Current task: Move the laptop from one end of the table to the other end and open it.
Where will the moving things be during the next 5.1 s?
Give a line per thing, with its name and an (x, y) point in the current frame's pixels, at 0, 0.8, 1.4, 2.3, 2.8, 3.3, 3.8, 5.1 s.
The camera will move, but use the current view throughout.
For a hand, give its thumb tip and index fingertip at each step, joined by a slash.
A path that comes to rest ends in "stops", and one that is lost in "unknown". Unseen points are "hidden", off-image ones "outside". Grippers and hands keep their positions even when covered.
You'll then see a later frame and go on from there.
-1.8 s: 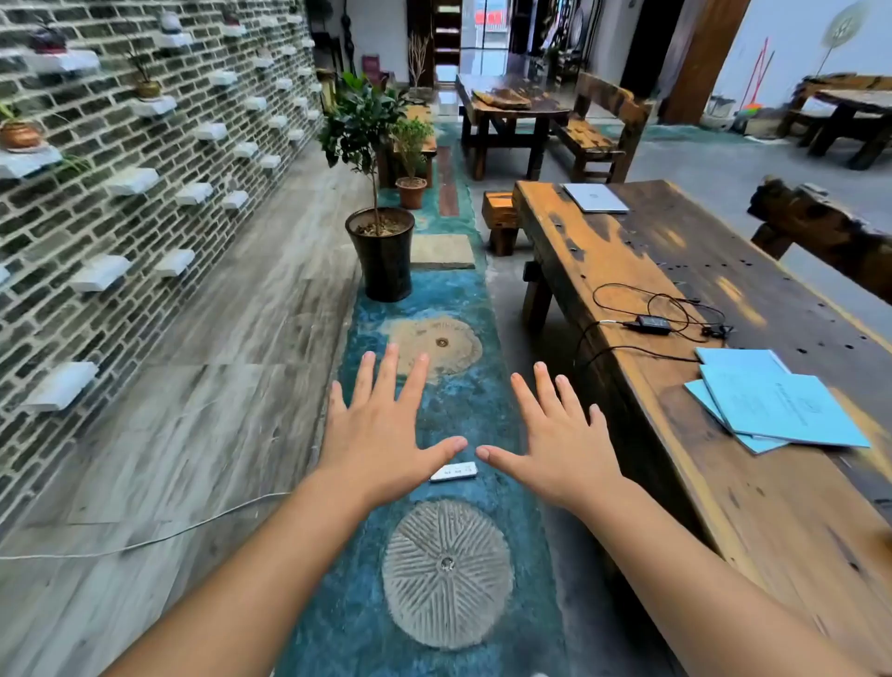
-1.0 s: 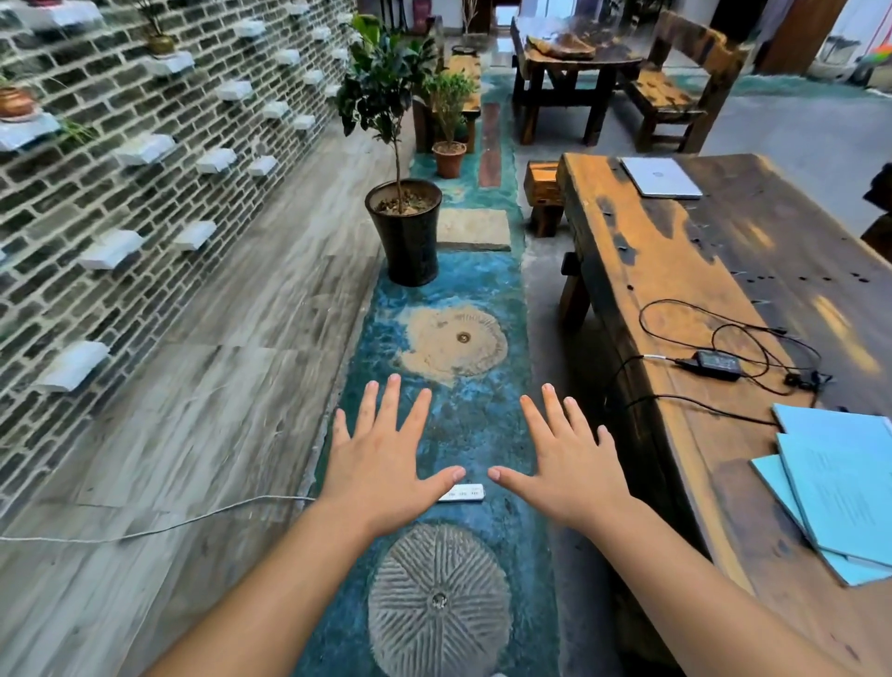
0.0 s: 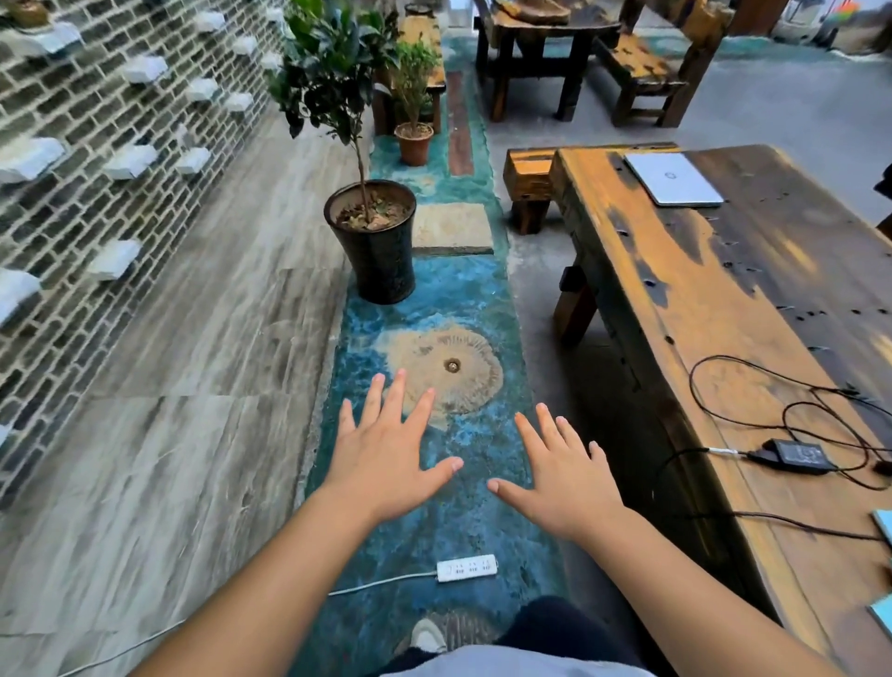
left hand: (460, 456)/(430, 380) (522, 258)/(498, 225) (523, 210)/(502, 187) (514, 135)/(506, 127) (565, 110)/(561, 104) (615, 120)/(627, 117) (639, 117)/(656, 121) (666, 154)/(658, 159)
right hand: (489, 478)/(519, 409) (535, 282)/(537, 258) (534, 217)/(543, 204) (516, 146)/(532, 145) (564, 120)/(580, 126) (616, 134)/(642, 143) (639, 137)/(665, 156) (681, 185)/(696, 205)

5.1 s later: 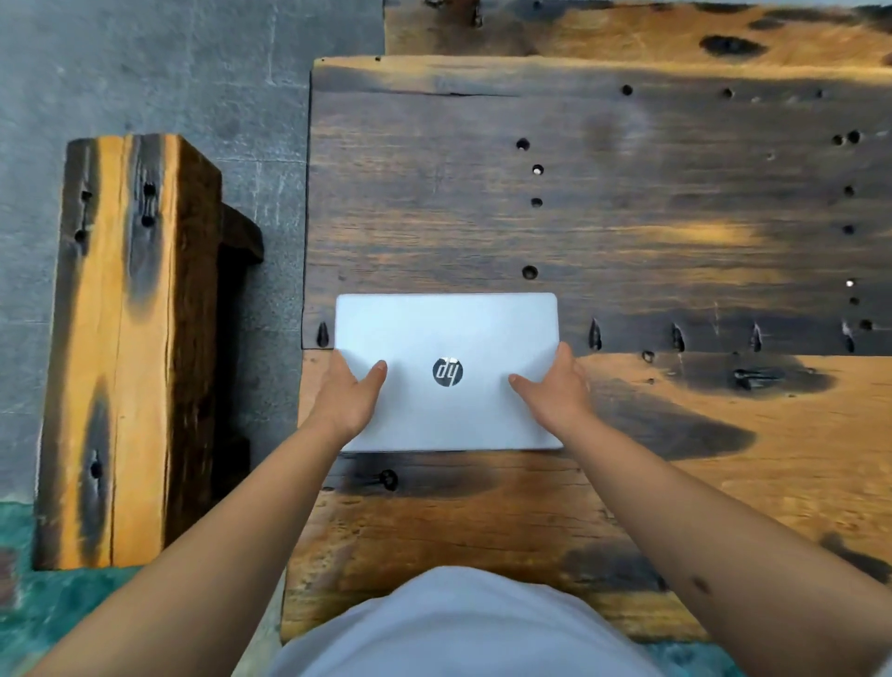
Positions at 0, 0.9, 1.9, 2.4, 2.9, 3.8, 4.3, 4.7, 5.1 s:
silver HP laptop: (447, 371) (448, 383) (511, 582) outside outside outside outside outside outside
left hand: (382, 362)/(347, 352) (359, 370)/(346, 378) (396, 541)/(383, 528) (565, 676)/(536, 646) outside outside outside outside outside
right hand: (510, 374)/(552, 350) (524, 382)/(534, 375) (639, 610)/(642, 575) outside outside outside outside outside outside

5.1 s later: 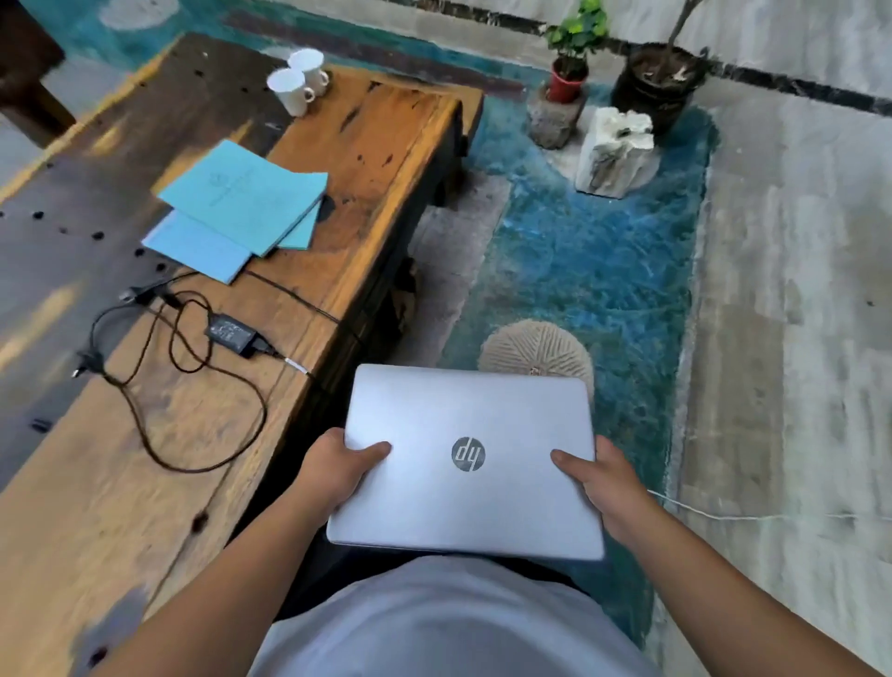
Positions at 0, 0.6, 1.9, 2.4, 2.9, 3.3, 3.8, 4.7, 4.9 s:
silver HP laptop: (468, 458) (263, 484) (47, 513) (22, 502) (21, 503) (20, 508) (15, 511) outside outside
left hand: (388, 443)/(364, 450) (181, 547)/(180, 557) outside outside outside outside outside outside outside
right hand: (552, 455)/(557, 443) (318, 413)/(318, 406) (84, 430)/(84, 421) (62, 434)/(81, 419) (61, 431)/(77, 414) (48, 439)/(81, 419) (77, 450)/(87, 413) (67, 520)/(10, 542) (67, 515)/(14, 539)

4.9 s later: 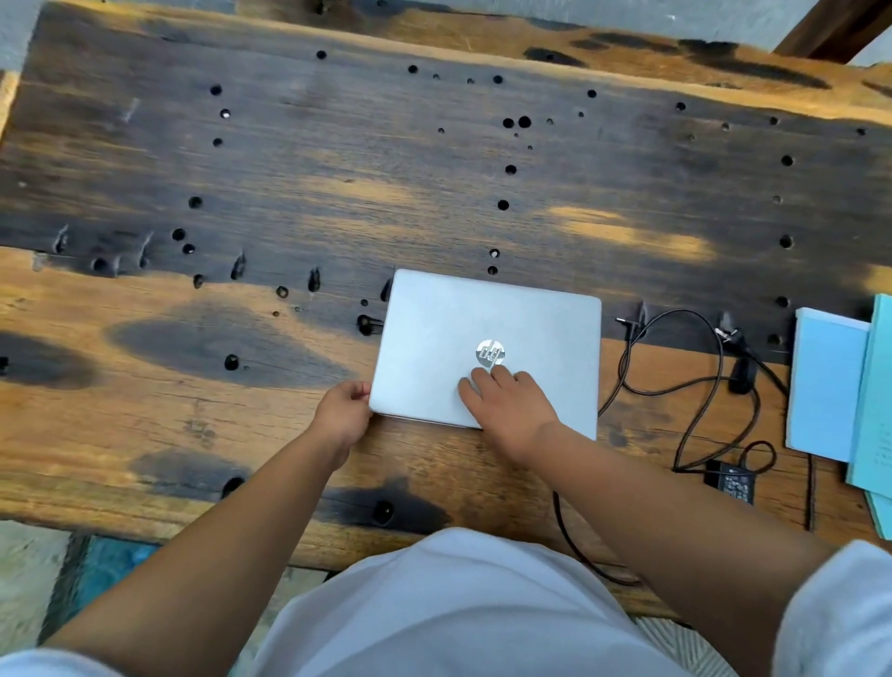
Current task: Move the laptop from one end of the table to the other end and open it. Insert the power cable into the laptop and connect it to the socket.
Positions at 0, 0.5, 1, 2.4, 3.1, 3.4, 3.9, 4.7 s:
silver HP laptop: (488, 353) (488, 354) (490, 352) (493, 311) (492, 289) stops
left hand: (365, 412)/(381, 396) (371, 406)/(371, 415) (367, 410)/(363, 416) (381, 400)/(363, 413) (381, 404)/(362, 414) (380, 404)/(363, 413) (381, 400)/(364, 411) (485, 413)/(460, 348)
right hand: (502, 422)/(471, 381) (503, 423)/(473, 382) (508, 419)/(481, 392) (527, 199)/(543, 199) (530, 142)/(542, 145) (525, 134)/(535, 139) (523, 129)/(546, 136) (520, 420)/(568, 366)

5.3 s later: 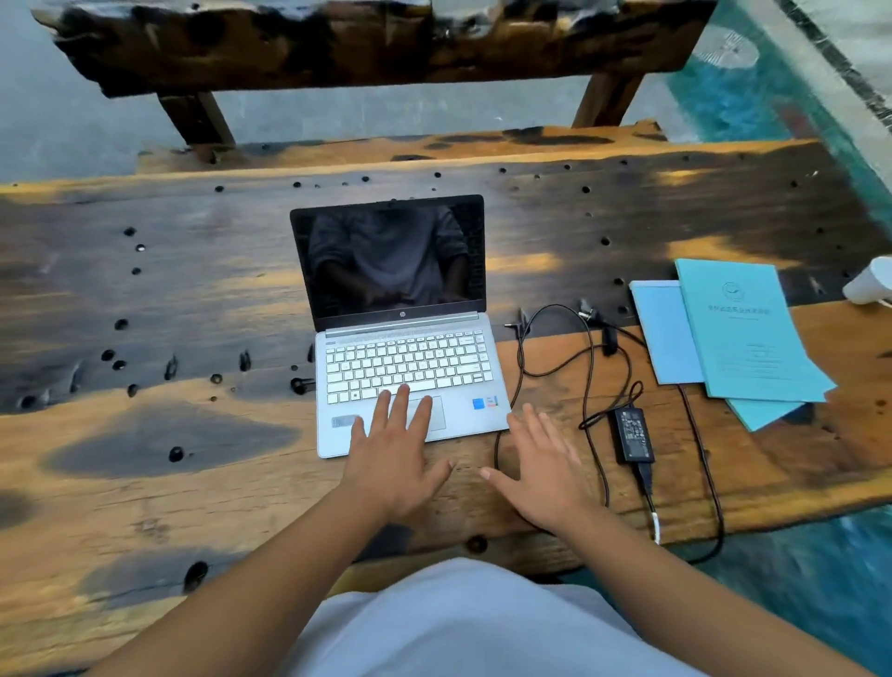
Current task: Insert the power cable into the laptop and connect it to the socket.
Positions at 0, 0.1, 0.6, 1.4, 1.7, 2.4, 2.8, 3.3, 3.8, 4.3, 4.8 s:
black power cable with adapter: (602, 405) (602, 405) (602, 405) (585, 416) (583, 420) (583, 414) stops
left hand: (451, 453)/(425, 391) (464, 451)/(437, 390) (535, 424)/(498, 374) (505, 384)/(487, 327) (504, 374)/(478, 328) (501, 356)/(477, 325) stops
right hand: (480, 464)/(510, 407) (493, 460)/(518, 403) (548, 387)/(554, 360) (513, 330)/(515, 328) (510, 324)/(508, 326) (495, 322)/(492, 326) (496, 322)/(490, 326) (495, 322)/(490, 326) (503, 323)/(498, 317) (497, 328)/(490, 321) (502, 327)/(495, 325)

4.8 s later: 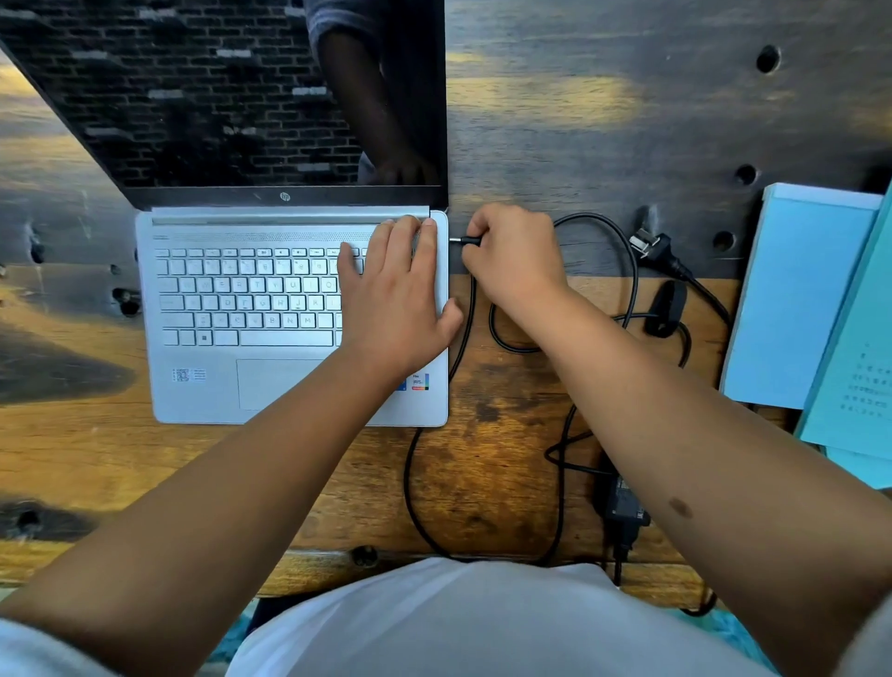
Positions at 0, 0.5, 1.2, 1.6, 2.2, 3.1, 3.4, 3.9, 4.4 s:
black power cable with adapter: (570, 416) (566, 421) (564, 426) (565, 427) (524, 378) (518, 378) (522, 378) (572, 408) (572, 408)
left hand: (453, 299)/(422, 225) (455, 300)/(423, 228) (454, 303)/(424, 231) (453, 303)/(425, 232) (453, 292)/(421, 229) (454, 292)/(426, 230) (441, 292)/(425, 230) (463, 301)/(427, 227) (508, 446)/(463, 323)
right hand: (475, 248)/(466, 237) (466, 238)/(460, 234) (472, 238)/(465, 232) (475, 241)/(464, 230) (473, 240)/(466, 231) (465, 245)/(458, 225) (465, 242)/(455, 223) (482, 310)/(497, 234) (536, 441)/(598, 319)

